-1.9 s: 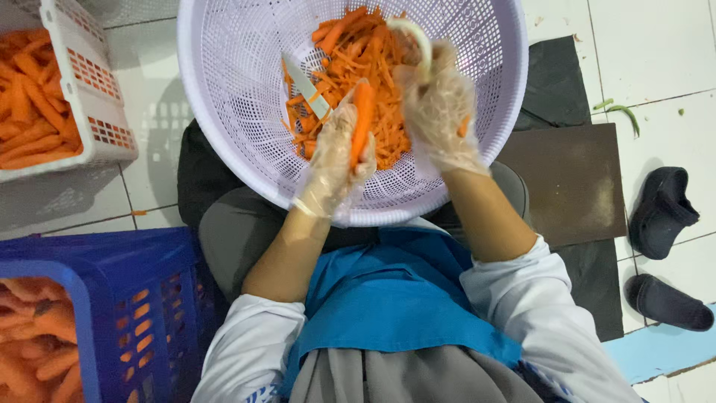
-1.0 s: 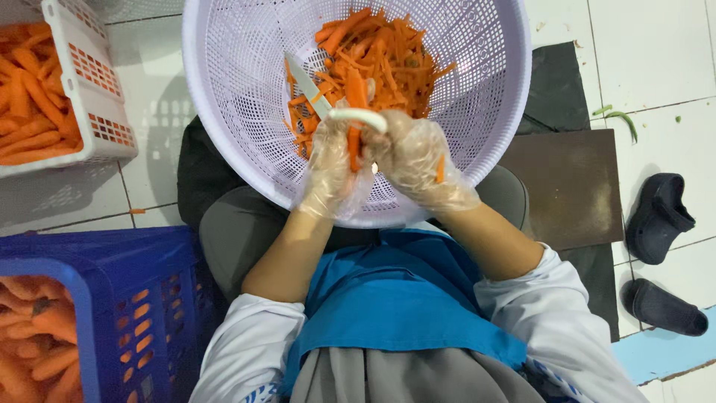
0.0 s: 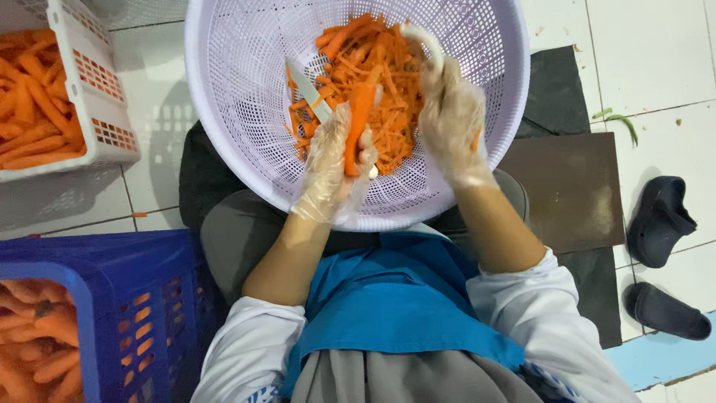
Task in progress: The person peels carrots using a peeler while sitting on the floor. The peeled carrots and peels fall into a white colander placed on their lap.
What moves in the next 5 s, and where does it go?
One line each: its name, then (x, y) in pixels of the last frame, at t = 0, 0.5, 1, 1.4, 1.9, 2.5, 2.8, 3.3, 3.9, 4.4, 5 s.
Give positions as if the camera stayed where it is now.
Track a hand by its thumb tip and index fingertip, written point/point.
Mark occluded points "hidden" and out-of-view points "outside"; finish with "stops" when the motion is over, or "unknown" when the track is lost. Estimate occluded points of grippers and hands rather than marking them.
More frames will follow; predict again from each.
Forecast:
white peeler: (432, 49) (431, 38) (396, 64) (418, 57) (437, 65) (455, 64) (462, 50) (371, 114) (409, 59) (376, 85) (398, 54)
long tapered carrot: hidden hidden hidden hidden hidden hidden (358, 25) (360, 109) (351, 123) (352, 137) (365, 134)
left hand: (342, 109)/(366, 101) (337, 112)/(366, 110) (334, 115)/(364, 126) (352, 121)/(357, 109) (240, 12)/outside (355, 63)/(344, 62) (365, 12)/(356, 23) (331, 105)/(352, 89) (327, 115)/(359, 105) (334, 121)/(360, 121) (341, 133)/(364, 124)
right hand: (424, 68)/(421, 76) (427, 57)/(424, 68) (396, 81)/(403, 90) (397, 97)/(394, 101) (427, 93)/(420, 87) (446, 72)/(440, 64) (450, 64)/(445, 65) (378, 121)/(379, 116) (406, 80)/(397, 85) (386, 83)/(388, 84) (398, 70)/(409, 76)

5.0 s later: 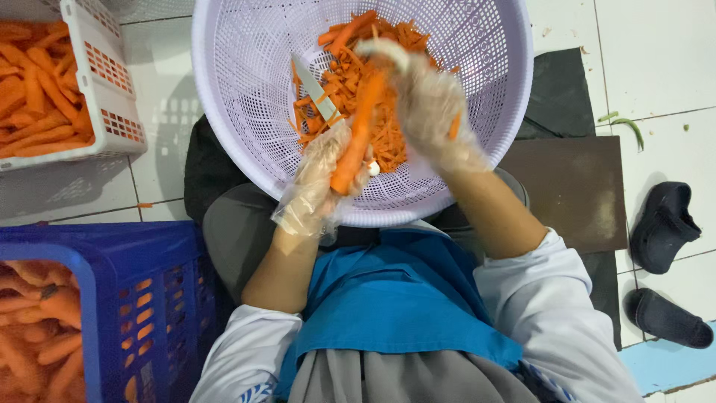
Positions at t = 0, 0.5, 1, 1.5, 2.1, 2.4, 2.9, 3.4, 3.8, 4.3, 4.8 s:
white peeler: (394, 54) (378, 100) (368, 117) (422, 39) (407, 49) (359, 120) (418, 41) (412, 48) (385, 89) (426, 45) (385, 105)
long tapered carrot: (360, 132) (361, 130) (345, 123) (347, 131) (351, 131) (352, 126) (348, 124) (360, 128) (353, 130) (357, 134) (330, 121)
left hand: (336, 130)/(360, 123) (336, 123)/(363, 122) (327, 124)/(345, 104) (324, 127)/(353, 116) (328, 127)/(356, 114) (330, 122)/(359, 117) (321, 124)/(358, 112) (324, 129)/(369, 113) (328, 122)/(363, 120) (330, 131)/(360, 114) (360, 132)/(344, 103)
right hand: (393, 69)/(405, 76) (383, 106)/(384, 104) (378, 115)/(372, 112) (417, 59)/(413, 60) (405, 59)/(408, 67) (372, 108)/(373, 105) (409, 57)/(401, 72) (418, 60)/(414, 71) (387, 102)/(389, 95) (410, 62)/(398, 79) (386, 102)/(367, 115)

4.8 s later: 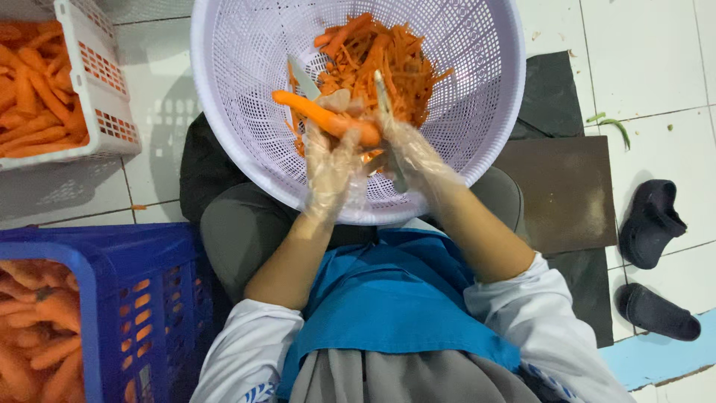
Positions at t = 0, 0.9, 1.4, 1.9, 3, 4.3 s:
white peeler: (384, 103) (355, 144) (360, 115) (375, 122) (380, 109) (366, 115)
long tapered carrot: (329, 119) (348, 135) (345, 140) (348, 142) (342, 143) (345, 153)
left hand: (359, 130)/(342, 100) (325, 110)/(343, 98) (324, 117)/(361, 121) (324, 113)/(338, 90) (317, 108)/(350, 108) (318, 126)/(349, 116)
right hand: (384, 100)/(365, 112) (363, 155)/(371, 149) (367, 125)/(373, 117) (376, 123)/(378, 121) (385, 118)/(390, 120) (368, 124)/(375, 120)

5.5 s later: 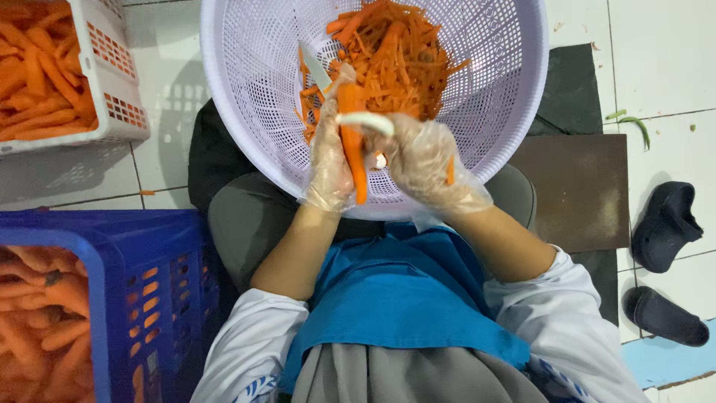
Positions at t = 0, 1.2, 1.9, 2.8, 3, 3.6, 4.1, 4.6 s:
white peeler: (378, 123) (387, 94) (389, 67) (378, 116) (378, 106) (372, 115) (375, 69) (398, 66)
long tapered carrot: (352, 139) (353, 141) (359, 137) (366, 108) (366, 105) (362, 102) (366, 113) (372, 100)
left hand: (326, 106)/(347, 90) (328, 105)/(374, 120) (335, 109)/(371, 112) (347, 116)/(373, 122) (350, 118)/(369, 117) (364, 125)/(367, 106) (365, 128)/(361, 99) (368, 129)/(370, 105)
right hand: (381, 133)/(382, 129) (398, 108)/(382, 98) (397, 88)/(394, 92) (382, 138)/(386, 126) (383, 125)/(389, 116) (386, 129)/(385, 118) (375, 90)/(390, 93) (390, 73)/(391, 51)

